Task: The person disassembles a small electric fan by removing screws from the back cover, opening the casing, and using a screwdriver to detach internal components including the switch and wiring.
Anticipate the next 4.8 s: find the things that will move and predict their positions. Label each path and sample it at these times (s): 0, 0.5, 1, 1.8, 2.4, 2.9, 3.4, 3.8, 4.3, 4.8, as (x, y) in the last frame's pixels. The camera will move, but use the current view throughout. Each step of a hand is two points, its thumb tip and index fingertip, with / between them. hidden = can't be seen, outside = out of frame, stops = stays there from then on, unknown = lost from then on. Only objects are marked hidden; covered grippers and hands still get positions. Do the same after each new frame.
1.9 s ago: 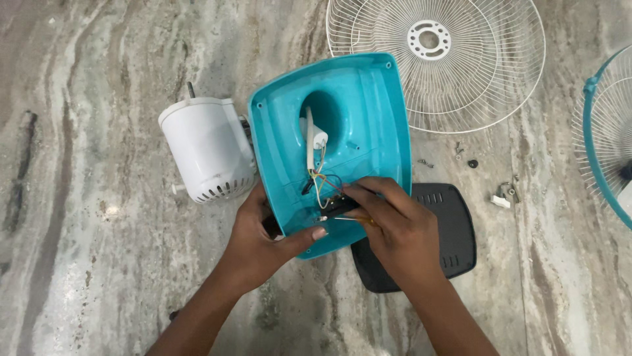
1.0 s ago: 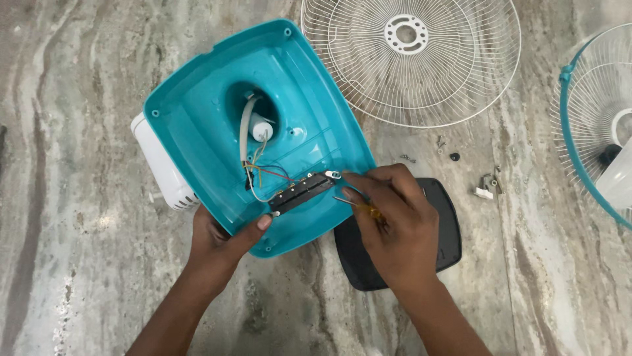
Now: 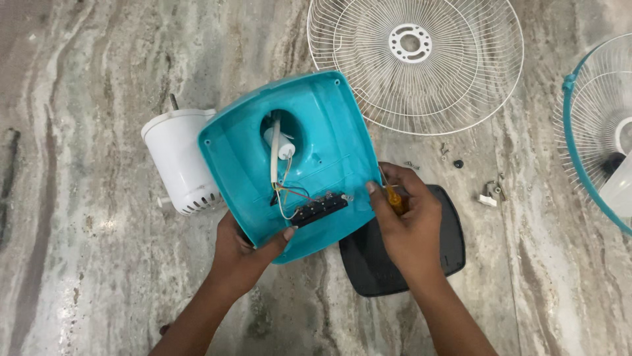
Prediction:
teal plastic fan base: (289, 165) (285, 162) (300, 173) (296, 169) (287, 158) stops
yellow-handled screwdriver: (391, 195) (390, 197) (360, 220) (302, 158) (359, 218) (346, 217) (335, 213) (334, 208) (339, 200) (338, 198)
white cylindrical capacitor: (282, 146) (282, 146) (282, 146) (279, 160) (317, 176) (304, 173) (303, 169) (308, 169) (313, 170) (308, 169)
left hand: (288, 230)/(277, 205) (286, 229)/(276, 204) (297, 238)/(295, 221) (298, 236)/(298, 217) (298, 224)/(293, 199) (297, 227)/(292, 198) (293, 227)/(284, 194) (292, 228)/(289, 198) (295, 225)/(288, 195) (296, 224)/(283, 191)
right hand: (369, 187)/(376, 168) (368, 190)/(374, 165) (342, 199)/(348, 188) (298, 168)/(312, 152) (329, 207)/(334, 175) (320, 202)/(323, 175) (314, 201)/(314, 171) (315, 200)/(316, 174) (315, 191)/(320, 169) (323, 191)/(317, 166)

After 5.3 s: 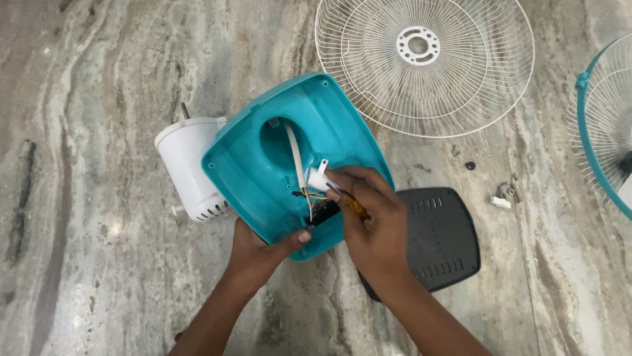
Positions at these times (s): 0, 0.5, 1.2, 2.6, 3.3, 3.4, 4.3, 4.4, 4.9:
teal plastic fan base: (297, 165) (297, 166) (306, 173) (287, 157) (301, 165) (303, 167) (289, 170) stops
yellow-handled screwdriver: (350, 201) (352, 200) (346, 213) (367, 194) (353, 197) (352, 198) (338, 205) stops
white cylindrical capacitor: (321, 180) (321, 180) (307, 202) (326, 172) (321, 176) (321, 177) (310, 179) stops
left hand: (307, 232)/(291, 199) (305, 230)/(291, 200) (278, 210)/(286, 212) (293, 213)/(293, 205) (284, 212)/(286, 196) (280, 209)/(293, 195) (265, 214)/(297, 197) stops
right hand: (337, 195)/(328, 174) (337, 193)/(328, 174) (328, 207)/(309, 192) (334, 194)/(337, 166) (345, 196)/(328, 167) (342, 193)/(327, 167) (328, 195)/(317, 170) (327, 195)/(318, 169) (323, 197)/(316, 172)

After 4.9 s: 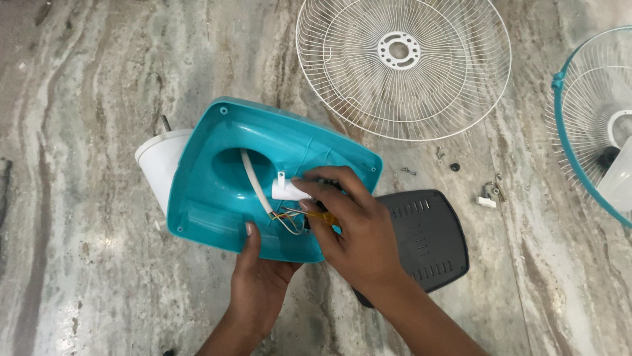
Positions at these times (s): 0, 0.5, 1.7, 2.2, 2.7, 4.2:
yellow-handled screwdriver: (319, 215) (320, 212) (325, 204) (327, 205) (320, 212) (325, 226)
left hand: (246, 223)/(276, 206) (245, 222)/(280, 206) (244, 223)/(274, 205) (264, 222)/(272, 203) (274, 229)/(267, 207) (306, 241)/(304, 224)
right hand: (302, 207)/(294, 183) (311, 206)/(300, 180) (319, 203)/(304, 177) (315, 202)/(306, 177) (310, 204)/(301, 177) (310, 211)/(302, 188)

